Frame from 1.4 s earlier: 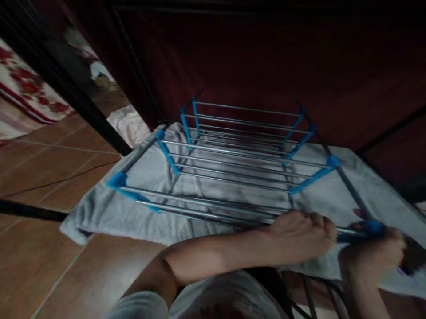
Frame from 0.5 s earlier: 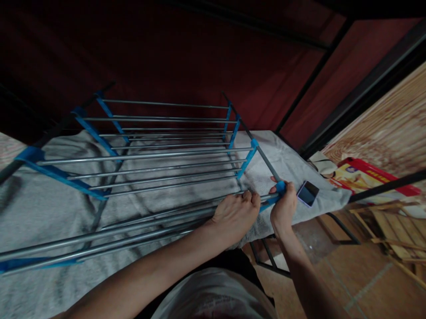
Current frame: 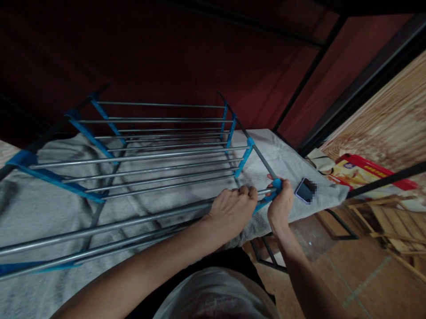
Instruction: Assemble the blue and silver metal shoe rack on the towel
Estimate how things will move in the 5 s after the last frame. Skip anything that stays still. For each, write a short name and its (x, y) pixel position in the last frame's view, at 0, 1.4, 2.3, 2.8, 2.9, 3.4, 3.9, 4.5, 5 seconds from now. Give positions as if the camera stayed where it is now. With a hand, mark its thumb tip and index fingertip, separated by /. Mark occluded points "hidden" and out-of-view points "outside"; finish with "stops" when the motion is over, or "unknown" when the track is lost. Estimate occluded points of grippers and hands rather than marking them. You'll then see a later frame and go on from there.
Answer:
blue and silver metal shoe rack: (160, 170) (158, 171) (174, 176) (162, 186) (152, 189) (147, 184) (145, 183) (153, 181) (160, 178)
left hand: (245, 201)/(251, 195) (246, 206)/(253, 200) (250, 206)/(251, 201) (224, 227)/(225, 204) (183, 232)/(185, 207) outside outside outside (37, 277)/(33, 269)

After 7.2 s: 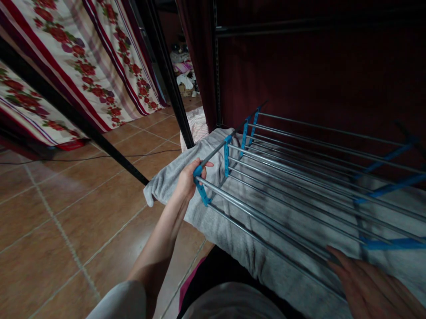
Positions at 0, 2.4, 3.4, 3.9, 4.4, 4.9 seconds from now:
blue and silver metal shoe rack: (298, 189) (288, 177) (297, 196) (292, 187) (283, 180) (280, 178)
silver metal rod: hidden (252, 209) (252, 209) (298, 251) hidden hidden
right hand: (333, 271)/(331, 254) outside (311, 293)/(300, 267) (227, 210)/(226, 200) (211, 192)/(210, 192) (211, 193)/(208, 192)

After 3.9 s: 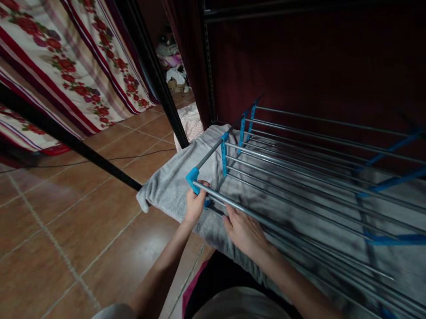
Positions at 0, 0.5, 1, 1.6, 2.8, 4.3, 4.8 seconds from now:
blue and silver metal shoe rack: (296, 188) (286, 181) (283, 179) (280, 177) (281, 179) (287, 182) (292, 183)
left hand: (206, 186)/(207, 188) (208, 182)/(209, 187) (207, 183)/(210, 186) (208, 186)/(209, 185) (190, 180)/(203, 196) (186, 178)/(201, 192) (184, 176)/(201, 192)
right hand: (227, 216)/(225, 205) (209, 197)/(208, 196) (209, 198)/(205, 196) (208, 200)/(205, 196) (207, 205)/(207, 203) (207, 202)/(208, 202) (205, 201)/(204, 201)

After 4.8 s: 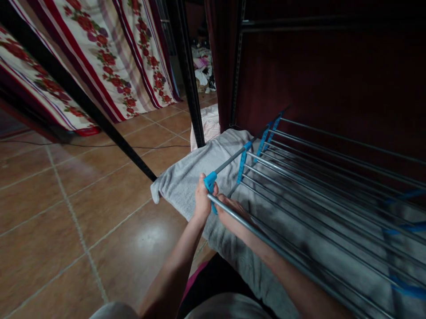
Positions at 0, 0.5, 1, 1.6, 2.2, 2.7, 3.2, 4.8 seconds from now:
blue and silver metal shoe rack: (311, 202) (306, 197) (307, 197) (308, 200) (315, 204) (314, 205) (318, 207) (330, 213)
silver metal rod: hidden hidden hidden hidden hidden hidden (311, 269) (323, 274)
left hand: (202, 176)/(215, 194) (205, 176)/(217, 191) (200, 175)/(221, 187) (207, 175)/(223, 188) (210, 174)/(224, 181) (211, 175)/(224, 181) (214, 175)/(226, 179) (217, 170)/(228, 179)
right hand: (217, 203)/(215, 203) (220, 203)/(218, 206) (219, 205)/(215, 202) (221, 205)/(215, 203) (219, 202)/(215, 200) (220, 206)/(219, 199) (244, 213)/(238, 197) (246, 237)/(242, 221)

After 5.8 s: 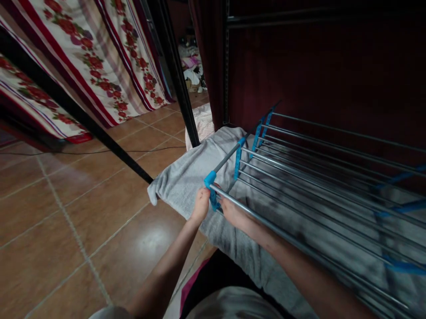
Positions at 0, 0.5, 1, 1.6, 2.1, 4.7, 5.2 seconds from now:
blue and silver metal shoe rack: (308, 193) (307, 193) (307, 193) (306, 193) (305, 193) (303, 188) (315, 201)
silver metal rod: (312, 259) (303, 252) (304, 253) hidden hidden hidden (316, 262)
left hand: (208, 187)/(216, 194) (206, 187)/(216, 195) (207, 187)/(216, 195) (207, 187)/(217, 197) (207, 187)/(216, 198) (223, 182)/(223, 184) (220, 192)/(220, 191)

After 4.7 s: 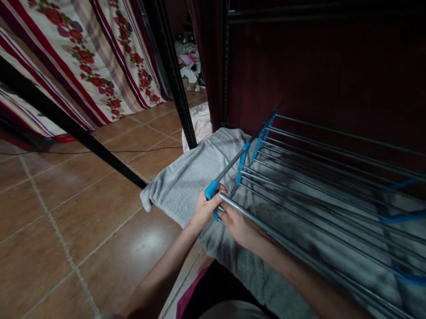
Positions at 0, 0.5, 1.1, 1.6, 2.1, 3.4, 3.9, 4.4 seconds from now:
blue and silver metal shoe rack: (311, 199) (325, 214) (323, 206) (320, 207) (319, 206) (331, 218) (317, 204) (313, 195)
silver metal rod: hidden (329, 285) (322, 288) (316, 279) (313, 281) (309, 273) stops
left hand: (224, 193)/(224, 195) (221, 203)/(220, 201) (219, 210)/(218, 196) (219, 211)/(219, 197) (219, 213)/(221, 203) (214, 154)/(217, 144) (259, 149)/(255, 151) (258, 146)/(256, 148)
right hand: (218, 214)/(216, 205) (220, 211)/(216, 199) (223, 214)/(215, 203) (222, 217)/(217, 209) (221, 217)/(218, 213) outside/(393, 213) (286, 187)/(277, 184) (289, 178)/(280, 173)

